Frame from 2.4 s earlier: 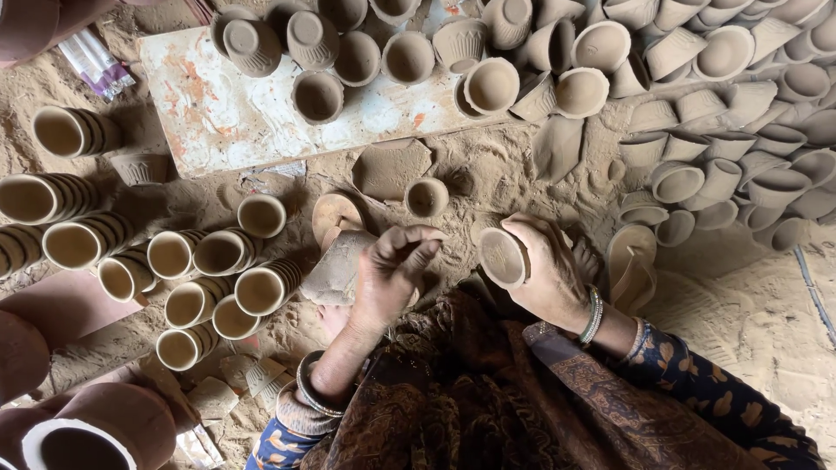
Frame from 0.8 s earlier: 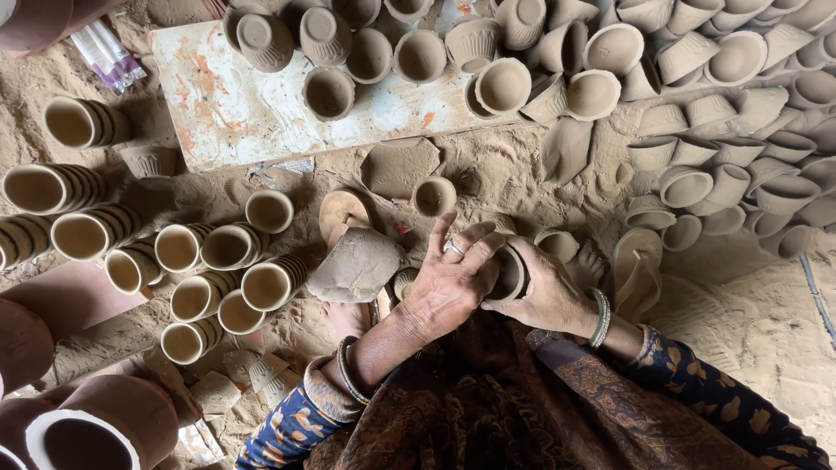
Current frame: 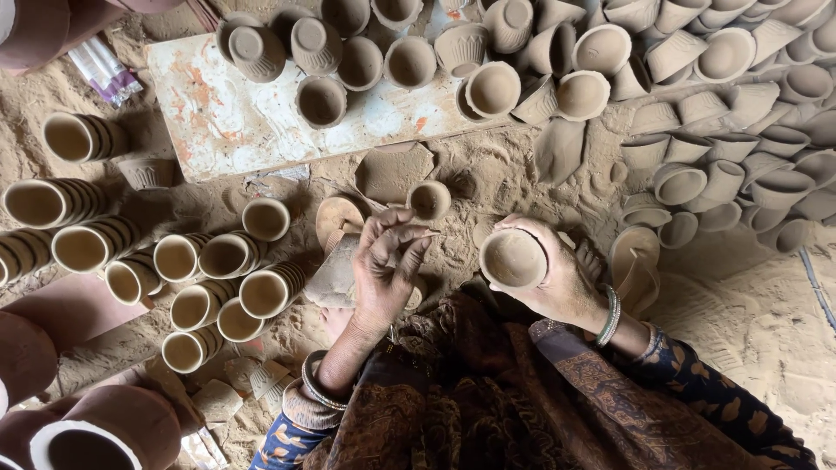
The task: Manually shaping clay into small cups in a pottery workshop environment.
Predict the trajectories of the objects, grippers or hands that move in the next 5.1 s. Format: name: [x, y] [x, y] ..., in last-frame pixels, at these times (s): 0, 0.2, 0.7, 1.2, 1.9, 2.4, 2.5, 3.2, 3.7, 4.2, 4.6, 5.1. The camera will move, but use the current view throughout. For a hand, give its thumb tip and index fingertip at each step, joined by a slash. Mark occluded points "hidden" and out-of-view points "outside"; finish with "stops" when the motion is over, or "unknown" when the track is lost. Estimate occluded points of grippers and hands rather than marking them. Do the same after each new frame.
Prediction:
small ribbed clay cup: [513, 258] [518, 259] [515, 258] [507, 255] [507, 272] [506, 269] [509, 272] [503, 273] [509, 253] [510, 248] [513, 240] [517, 252]
dusty grey sandpaper piece: [334, 275] [334, 275] [334, 275] [334, 275] [334, 275] [334, 275] [334, 275] [334, 275] [334, 275] [334, 275] [365, 267] [501, 273]
small thin scraping tool: [426, 232] [442, 240] [451, 253] [455, 256] hidden hidden hidden hidden hidden hidden hidden hidden
left hand: [428, 243]/[427, 235] [439, 250]/[439, 239] [452, 257]/[453, 246] [455, 262]/[458, 252] [493, 276]/[495, 264] [498, 276]/[495, 264] [502, 280]/[500, 268] [500, 285]/[500, 275] [441, 238]/[437, 232] [384, 228]/[380, 210] [344, 254]/[317, 233] [366, 285]/[357, 271]
right hand: [491, 288]/[512, 221] [490, 286]/[511, 223] [496, 275]/[523, 219] [497, 282]/[515, 217] [482, 292]/[497, 234] [493, 277]/[502, 237] [499, 275]/[501, 239] [492, 281]/[502, 240] [486, 267]/[521, 222] [485, 269]/[521, 216] [487, 272]/[514, 215] [490, 280]/[525, 214]

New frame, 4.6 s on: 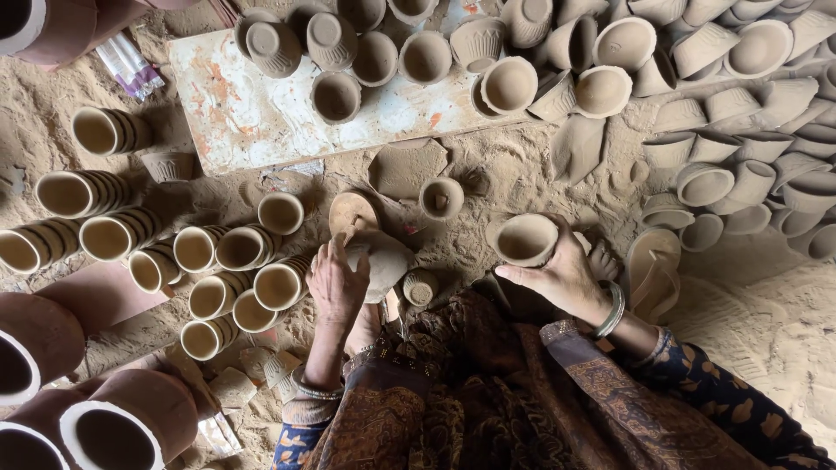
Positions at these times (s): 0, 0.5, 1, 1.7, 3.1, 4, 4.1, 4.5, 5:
small ribbed clay cup: [526, 242] [529, 253] [559, 265] [543, 265] [547, 234] [574, 225] [577, 224] [591, 220] hidden
dusty grey sandpaper piece: [375, 262] [485, 258] outside hidden hidden hidden hidden hidden outside
left hand: [362, 256]/[336, 235] [379, 283]/[371, 270] [520, 285]/[526, 238] [593, 308]/[577, 199] [616, 166]/[615, 101] [598, 169]/[600, 127] [618, 192]/[635, 140] [611, 164]/[630, 141] [634, 279]/[701, 227]
right hand: [500, 273]/[528, 217] [502, 281]/[537, 216] [528, 285]/[577, 217] [546, 246]/[552, 201] [552, 211]/[547, 198] [580, 204]/[576, 188] [590, 201]/[581, 190] [608, 197]/[595, 195] [657, 202]/[594, 200]

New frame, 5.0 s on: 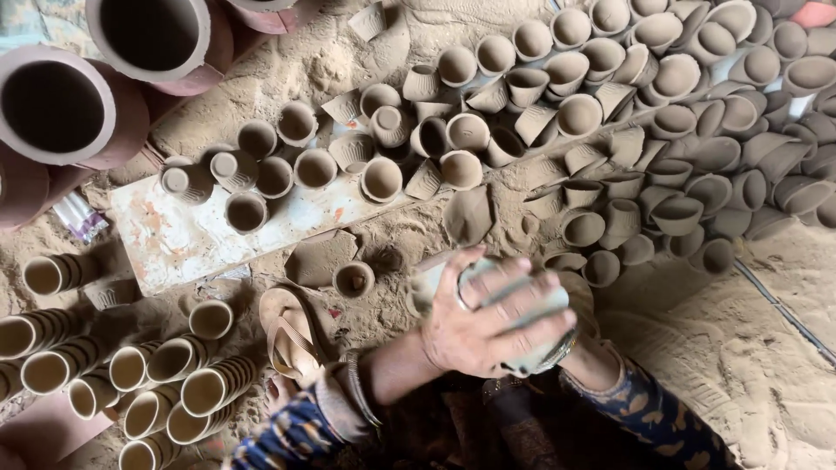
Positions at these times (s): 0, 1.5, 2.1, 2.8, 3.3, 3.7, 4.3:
small ribbed clay cup: hidden [540, 271] hidden hidden hidden [462, 299] hidden
dusty grey sandpaper piece: [503, 307] [428, 243] [462, 313] [483, 293] [497, 305] [469, 269] [478, 300]
left hand: [487, 327]/[520, 277] [432, 250]/[420, 218] [507, 357]/[534, 333] [495, 295]/[516, 260] [515, 294]/[528, 247] [443, 245]/[476, 221] [481, 277]/[491, 244]
right hand: [539, 249]/[492, 255] [576, 239]/[513, 248] [525, 250]/[508, 250] [469, 266]/[471, 266] [470, 272]/[469, 273] [459, 297]/[461, 283] [457, 287]/[456, 288]

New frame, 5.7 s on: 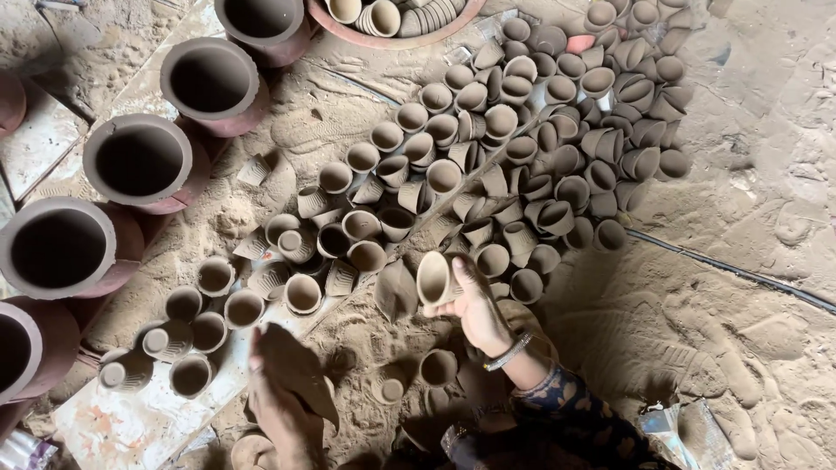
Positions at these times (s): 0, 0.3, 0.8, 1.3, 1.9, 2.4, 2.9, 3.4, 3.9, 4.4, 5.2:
small ribbed clay cup: [438, 367] [438, 367] [422, 352] [412, 346] [407, 346] [420, 345] [412, 357] [410, 344] [410, 355] [417, 351] [438, 350]
dusty grey sandpaper piece: [295, 369] [326, 357] [382, 378] [405, 388] [421, 403] [407, 402] [418, 408] [414, 404] [424, 405] [416, 410] [411, 365]
left hand: [269, 354]/[279, 329] [295, 368]/[292, 329] [375, 373]/[366, 337] [386, 355]/[409, 344] [406, 375]/[403, 354] [392, 380]/[405, 356] [408, 377]/[409, 361] [421, 373]/[420, 345] [410, 380]/[408, 361] [436, 400]/[426, 358] [460, 406]/[454, 353]
right hand: [453, 271]/[423, 274] [421, 299]/[428, 267] [413, 323]/[398, 323] [416, 336]/[400, 321] [410, 327]/[405, 336] [417, 329]/[408, 333] [402, 336]/[405, 342] [411, 325]/[406, 323] [408, 337]/[402, 341] [422, 328]/[404, 333] [433, 316]/[423, 335]

